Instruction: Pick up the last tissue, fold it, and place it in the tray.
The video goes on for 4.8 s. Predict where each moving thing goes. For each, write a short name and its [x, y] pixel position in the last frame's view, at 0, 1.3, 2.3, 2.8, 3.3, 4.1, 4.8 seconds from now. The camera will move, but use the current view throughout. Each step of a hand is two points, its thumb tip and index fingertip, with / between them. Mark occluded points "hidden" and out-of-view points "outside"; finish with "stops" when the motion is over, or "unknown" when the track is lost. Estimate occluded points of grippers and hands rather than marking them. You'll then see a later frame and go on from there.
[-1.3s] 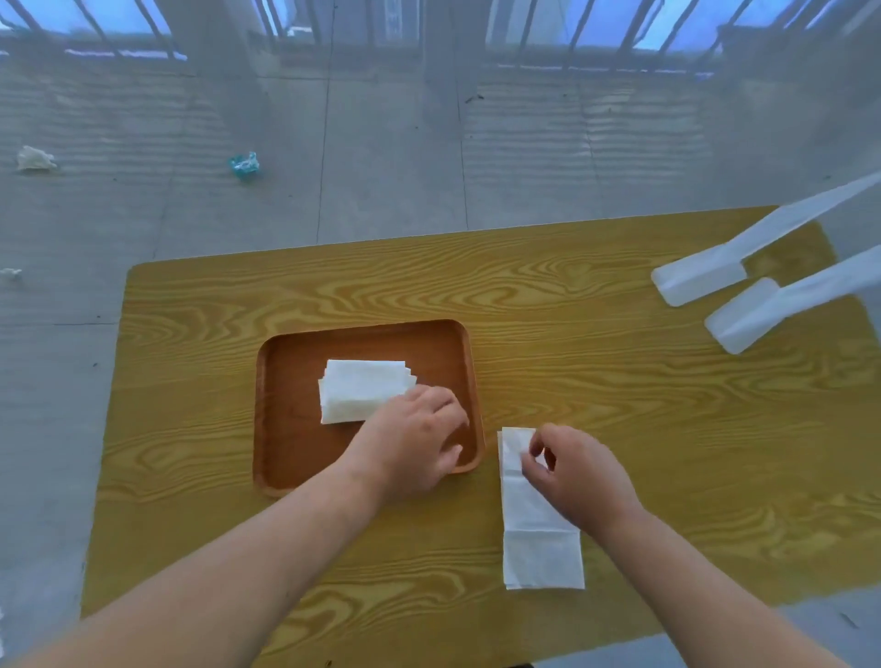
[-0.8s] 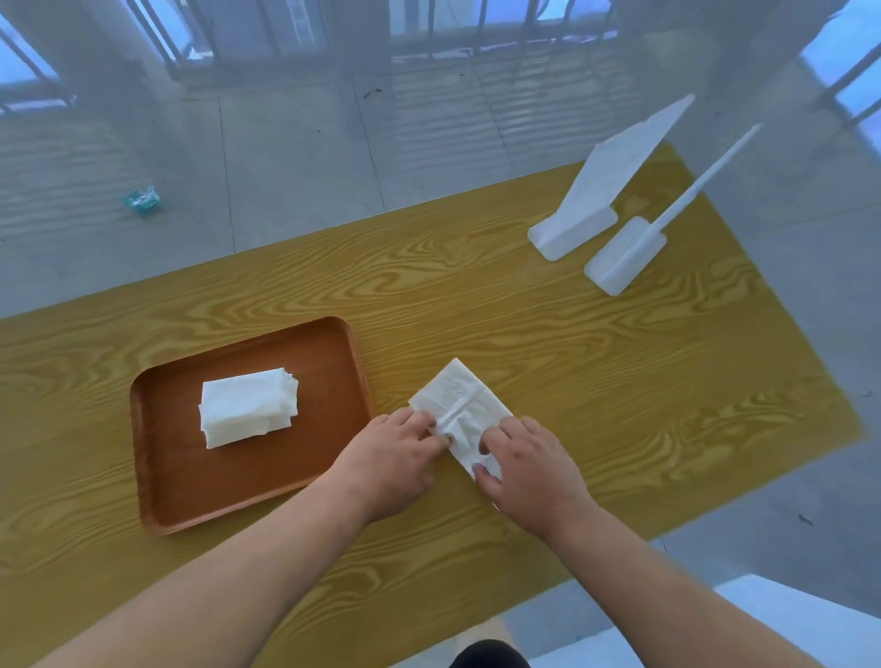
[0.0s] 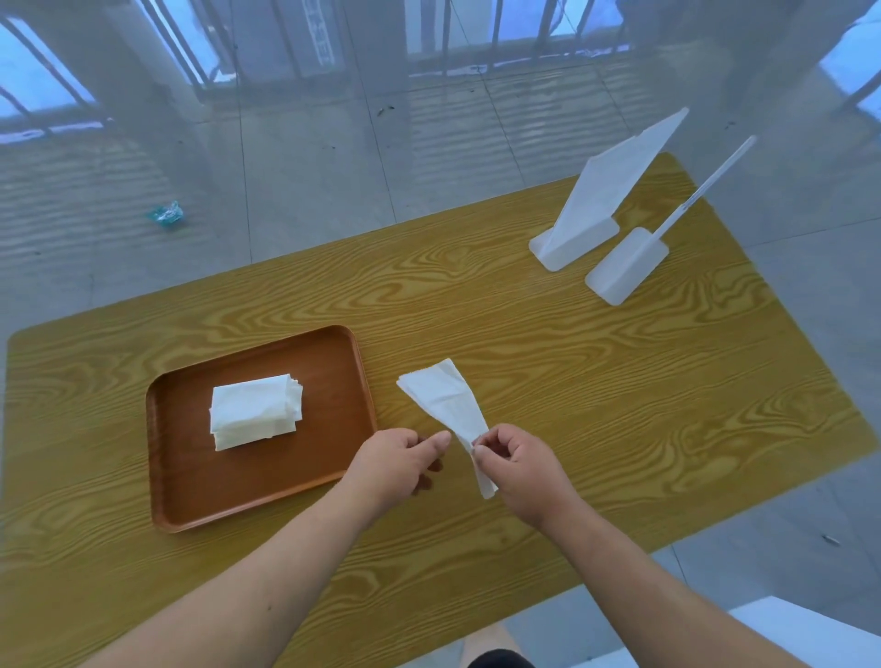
white paper tissue: [457, 417] [467, 453] [481, 444] [475, 450] [471, 431] [472, 411] [478, 406]
left hand: [448, 432]/[439, 461] [456, 444]/[457, 451] [420, 461]/[412, 463] [443, 493]/[445, 443] [440, 501]/[447, 452] [454, 458]/[444, 414] [432, 430]/[424, 428]
right hand: [475, 450]/[475, 459] [454, 444]/[457, 436] [524, 437]/[522, 441] [492, 480]/[493, 451] [501, 513]/[500, 481] [518, 408]/[517, 414] [492, 466]/[490, 442]

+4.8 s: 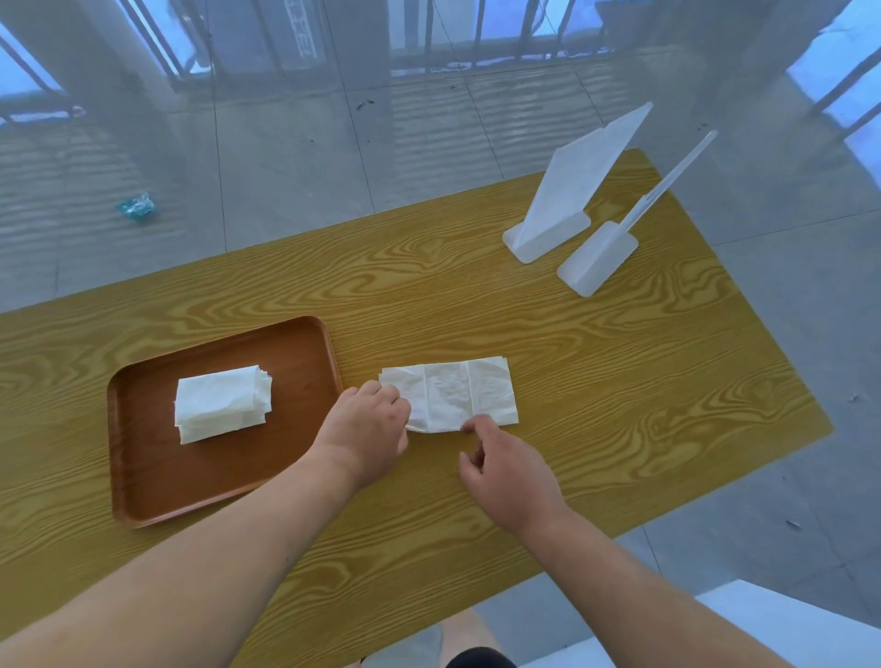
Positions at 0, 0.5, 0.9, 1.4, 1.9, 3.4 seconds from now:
white paper tissue: [449, 395] [434, 404] [399, 406] [360, 396] [283, 390] [210, 399]
left hand: [403, 420]/[396, 419] [388, 351]/[360, 329] [390, 426]/[357, 351] [342, 398]/[333, 400] [266, 382]/[279, 377] [218, 428]/[175, 347]
right hand: [462, 453]/[460, 431] [446, 392]/[438, 405] [401, 402]/[393, 388] [382, 385]/[376, 379] [298, 366]/[283, 357] [203, 421]/[216, 337]

